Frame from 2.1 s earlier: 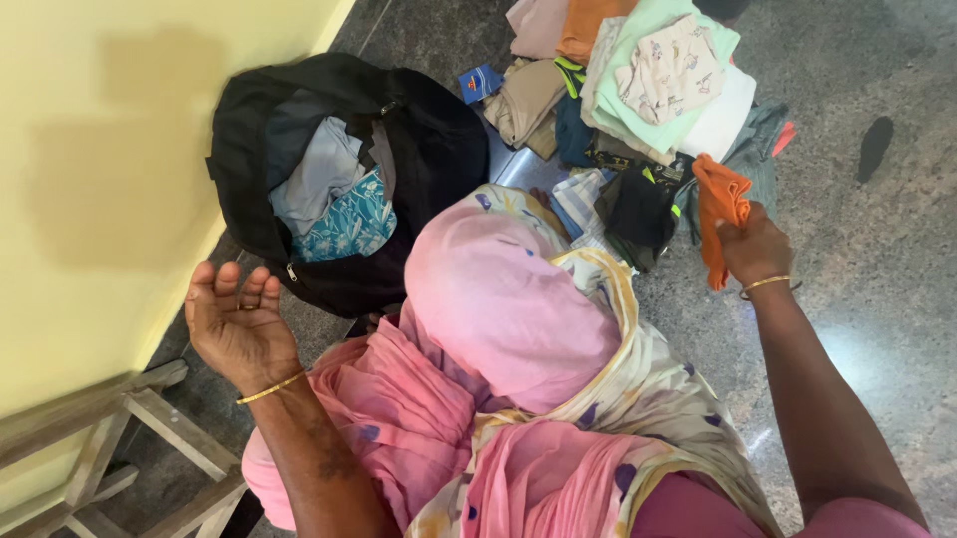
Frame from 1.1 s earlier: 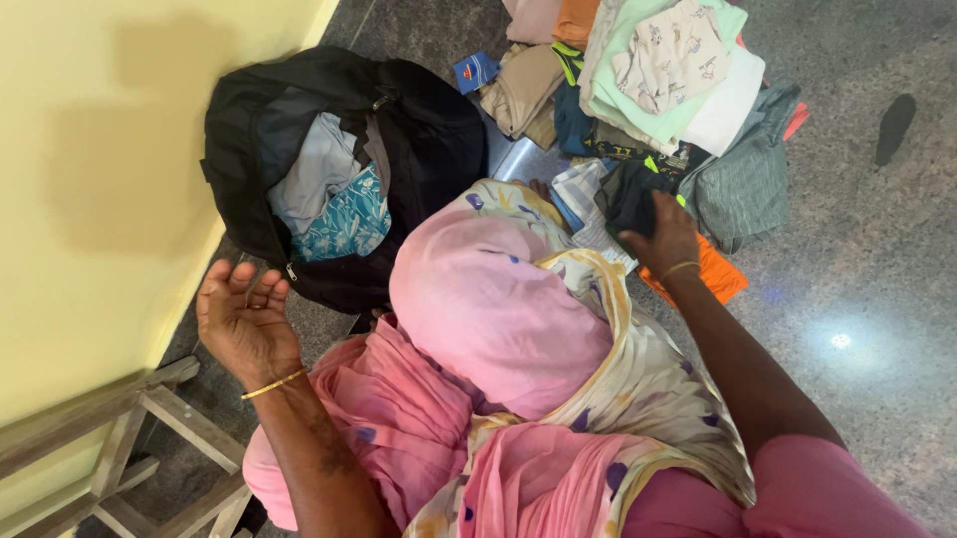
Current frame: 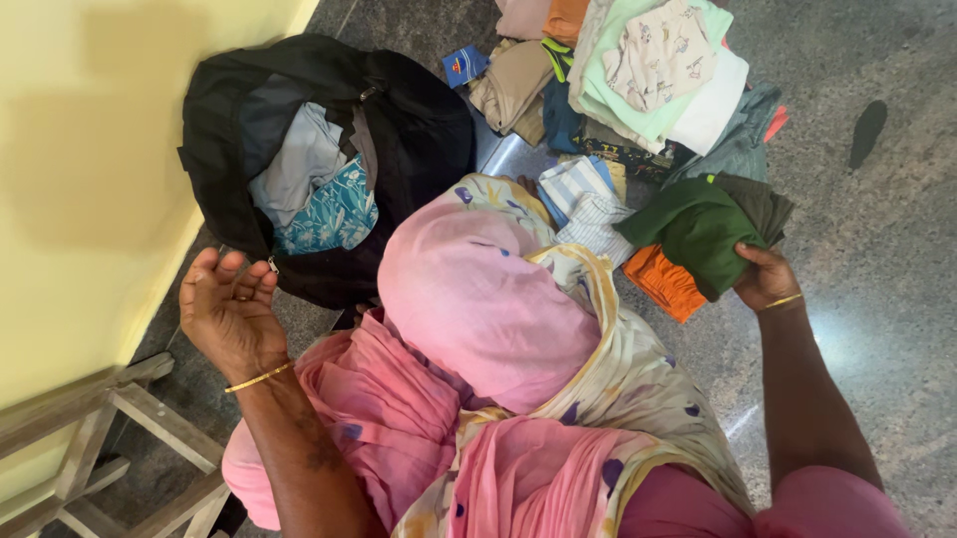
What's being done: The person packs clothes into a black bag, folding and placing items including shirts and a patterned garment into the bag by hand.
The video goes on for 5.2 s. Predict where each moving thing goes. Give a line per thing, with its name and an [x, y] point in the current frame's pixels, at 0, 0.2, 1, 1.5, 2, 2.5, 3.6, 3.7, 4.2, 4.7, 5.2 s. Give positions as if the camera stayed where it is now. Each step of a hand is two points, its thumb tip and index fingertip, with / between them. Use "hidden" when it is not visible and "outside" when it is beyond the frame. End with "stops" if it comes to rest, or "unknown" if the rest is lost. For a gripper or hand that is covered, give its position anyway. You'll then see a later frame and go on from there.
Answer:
dark green and black garments with neon trim: [706, 230] [697, 242] [691, 240] [651, 291] [651, 291] [651, 291] [651, 291] [651, 291] [651, 291] [651, 291] hidden
blue and white striped folded cloths: [588, 206] [588, 206] [588, 206] [588, 206] [582, 201] [643, 230] [684, 268] stops
cream patterned garment: [659, 54] [659, 54] [659, 54] [659, 54] [659, 54] [659, 54] [662, 58] [658, 58] [578, 92] [466, 140] [300, 211]
mint green folded shirt: [646, 72] [646, 72] [646, 72] [646, 72] [646, 72] [646, 72] [648, 42] [645, 35] [690, 53] [740, 21] [263, 209]
left hand: [196, 269]/[208, 256] [198, 266]/[213, 254] [202, 270]/[215, 257] [214, 267]/[227, 254] [217, 264]/[231, 253] [211, 262]/[227, 252] [222, 262]/[233, 248] [223, 261]/[236, 249] [218, 258]/[231, 247] [210, 265]/[226, 253] [193, 303]/[268, 218]
right hand: [741, 246]/[726, 223] [748, 252]/[728, 236] [632, 277]/[671, 233] [596, 238]/[633, 175] [583, 228]/[633, 193] [658, 254]/[672, 222] [608, 155]/[661, 69] [610, 135]/[658, 64] [695, 97]/[711, 70] [757, 105]/[738, 64] [422, 216]/[350, 183]

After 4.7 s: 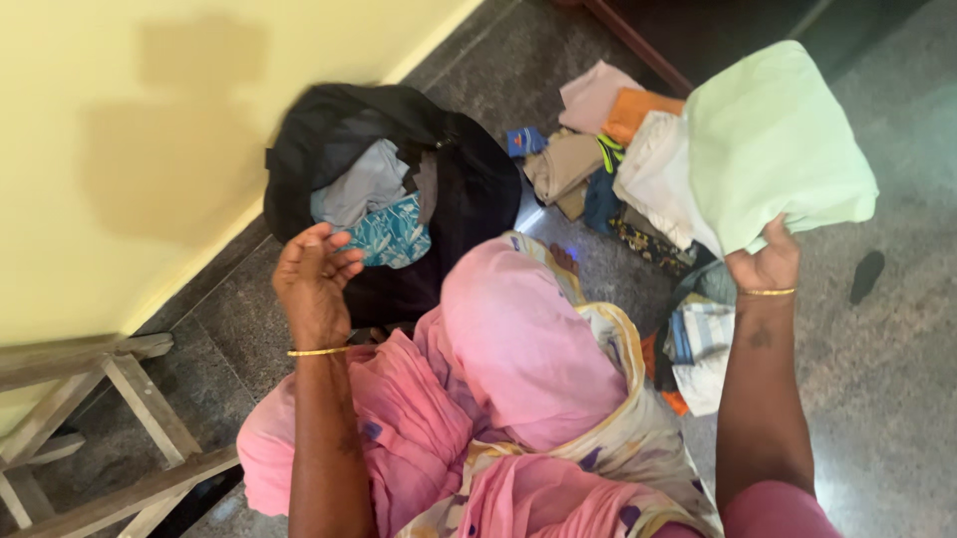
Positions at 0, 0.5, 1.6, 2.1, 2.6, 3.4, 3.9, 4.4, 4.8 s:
cream patterned garment: [558, 179] [438, 191] [452, 175] [384, 230] [401, 193] [751, 289] [726, 339] hidden hidden
mint green folded shirt: [775, 146] [394, 188] [377, 214] [365, 215] [371, 214] [306, 206] [358, 198] [369, 214] [372, 154]
left hand: [312, 235]/[325, 230] [307, 256]/[384, 204] [333, 246]/[362, 212] [352, 239]/[383, 209] [331, 236]/[365, 206] [247, 241]/[274, 185] [302, 241]/[329, 199] [297, 246]/[321, 205] [310, 237]/[309, 206]
right hand: [782, 211]/[767, 180] [510, 232]/[464, 190] [507, 192]/[490, 127] [425, 281]/[413, 203] [461, 221]/[449, 186] [745, 332]/[748, 315] [707, 227]/[711, 205] [379, 211]/[358, 193] [379, 205]/[363, 154]

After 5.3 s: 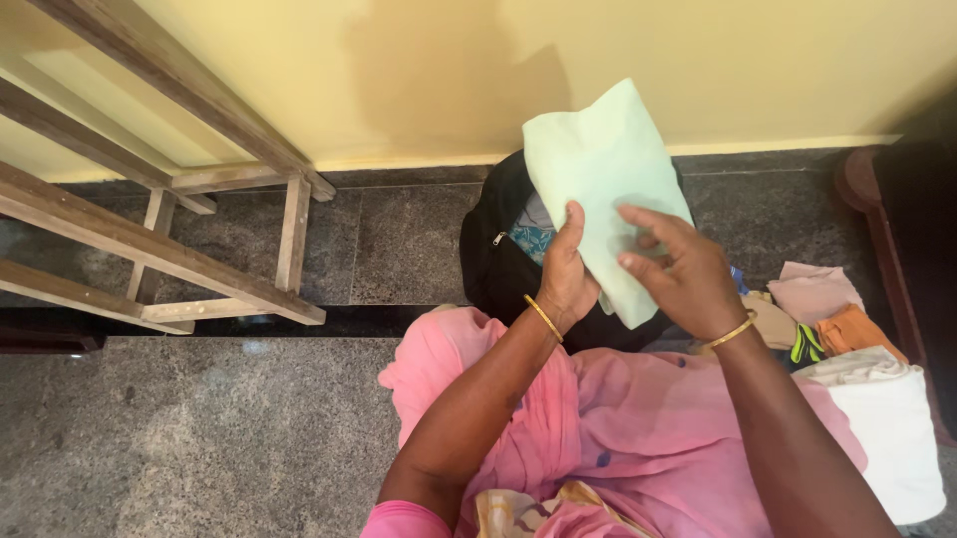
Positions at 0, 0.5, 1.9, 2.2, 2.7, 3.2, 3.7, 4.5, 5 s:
mint green folded shirt: [606, 191] [607, 197] [653, 224] [724, 210] [767, 232] [738, 218] [566, 217] [561, 312] [564, 298]
black bag: [553, 250] [553, 250] [553, 250] [553, 250] [586, 228] [577, 225] [582, 206] stops
left hand: [568, 203]/[609, 193] [605, 219]/[628, 217] [657, 284]/[656, 212] [602, 234]/[605, 222] [589, 351]/[587, 308] [589, 332]/[590, 327] [590, 340]/[592, 339] [585, 339]/[582, 341] [585, 337]/[584, 336]
right hand: [615, 264]/[616, 211] [627, 248]/[633, 202] [647, 249]/[655, 221] [748, 221]/[760, 183] [818, 236]/[817, 216] [780, 231]/[771, 208] [577, 226]/[565, 217] [545, 317]/[530, 315] [538, 303]/[528, 300]

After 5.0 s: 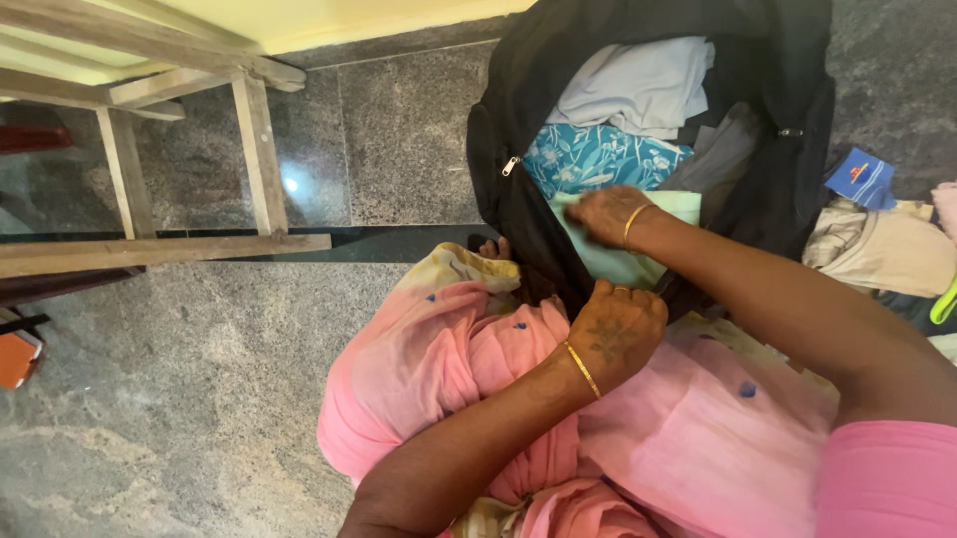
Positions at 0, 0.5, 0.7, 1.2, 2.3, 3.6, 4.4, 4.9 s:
mint green folded shirt: [625, 239] [618, 229] [621, 231] [612, 242] [670, 235] stops
black bag: [650, 149] [648, 139] [648, 143] [643, 148] [646, 129] stops
left hand: [642, 320]/[640, 318] [642, 319]/[637, 325] [641, 318]/[638, 321] [631, 324]/[631, 315] [641, 302]/[642, 295] [726, 342]/[766, 296] [730, 342]/[759, 294] [739, 349]/[772, 297]
right hand: [594, 226]/[582, 218] [604, 293]/[593, 294] [608, 292]/[595, 291] [647, 260]/[632, 256] [803, 78]/[832, 46] [811, 487]/[815, 462] [941, 363]/outside outside

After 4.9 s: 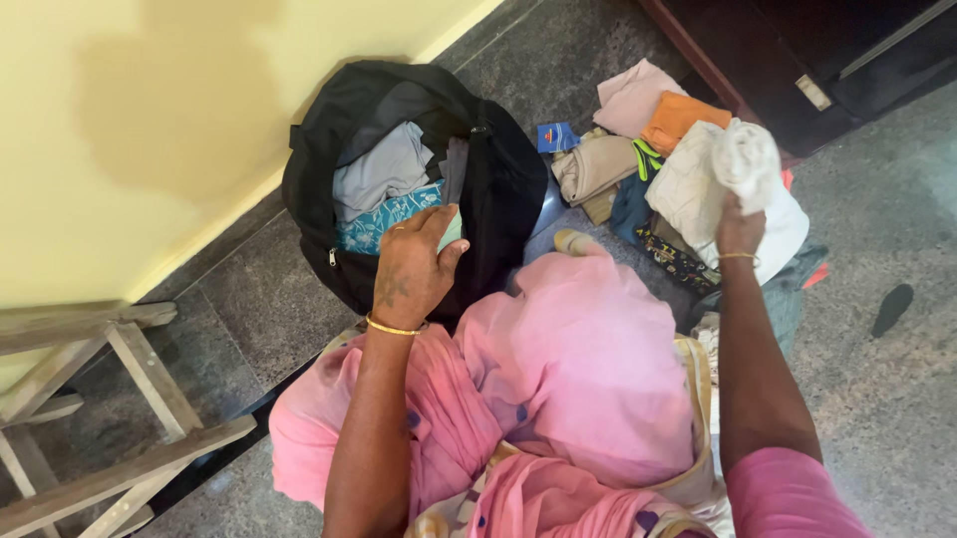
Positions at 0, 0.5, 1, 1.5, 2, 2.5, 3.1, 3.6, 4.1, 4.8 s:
white folded cloth: [746, 164] [788, 75] [449, 153] [448, 151] [423, 241] [433, 228] [360, 202] [351, 226] [481, 157] [372, 196]
left hand: [466, 244]/[453, 206] [465, 233]/[451, 199] [409, 215]/[420, 190] [413, 211]/[418, 191] [401, 222]/[402, 187] [411, 224]/[387, 183] [385, 214]/[387, 174] [345, 219]/[368, 179] [378, 202]/[389, 182] [314, 196]/[330, 177]
right hand: [728, 192]/[745, 180] [856, 78]/[807, 53] [489, 76]/[432, 60] [455, 171]/[446, 116] [445, 242]/[417, 181] [464, 199]/[444, 159] [423, 269]/[377, 208] [429, 286]/[389, 200] [497, 156]/[488, 105] [395, 182]/[374, 159]

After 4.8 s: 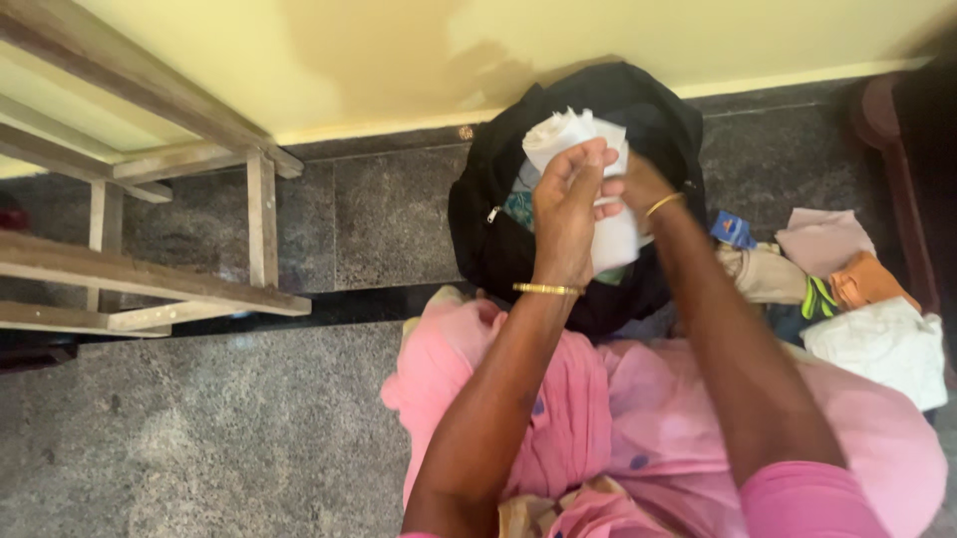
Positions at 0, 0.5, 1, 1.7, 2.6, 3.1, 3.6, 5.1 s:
white folded cloth: [586, 179] [618, 125] [602, 171] [602, 171] [616, 178] [613, 168] [624, 143] [624, 143]
black bag: [576, 202] [576, 202] [576, 202] [576, 202] [576, 202] [576, 202] [596, 165] [590, 181]
left hand: [594, 155]/[604, 145] [581, 164]/[587, 150] [585, 173]/[585, 161] [591, 179]/[588, 167] [597, 186]/[594, 174] [558, 164]/[556, 152] [540, 149]/[543, 139] [553, 150]/[562, 141]
right hand: [601, 178]/[591, 148] [617, 145]/[619, 132] [628, 182]/[620, 163] [620, 190]/[616, 159] [567, 198]/[572, 167] [581, 203]/[588, 166] [536, 185]/[521, 167] [619, 145]/[608, 112]

